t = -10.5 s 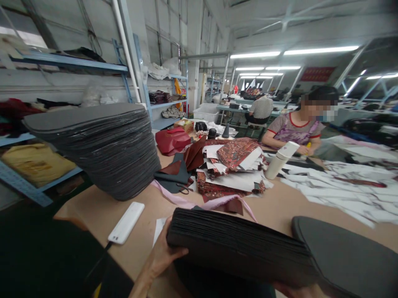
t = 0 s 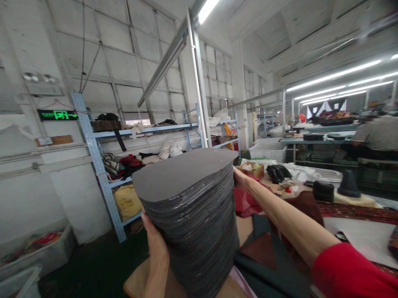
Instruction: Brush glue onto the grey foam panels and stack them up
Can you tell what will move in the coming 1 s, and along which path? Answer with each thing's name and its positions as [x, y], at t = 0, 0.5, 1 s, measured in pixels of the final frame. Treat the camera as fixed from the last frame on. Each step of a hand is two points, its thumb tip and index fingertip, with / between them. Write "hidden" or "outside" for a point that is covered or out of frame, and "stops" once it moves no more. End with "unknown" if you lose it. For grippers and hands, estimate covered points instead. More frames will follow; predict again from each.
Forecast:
left hand: [144, 213]/[147, 199] [118, 206]/[126, 184] [104, 219]/[106, 194]
right hand: [228, 161]/[215, 170] [241, 139]/[226, 144] [251, 145]/[237, 150]

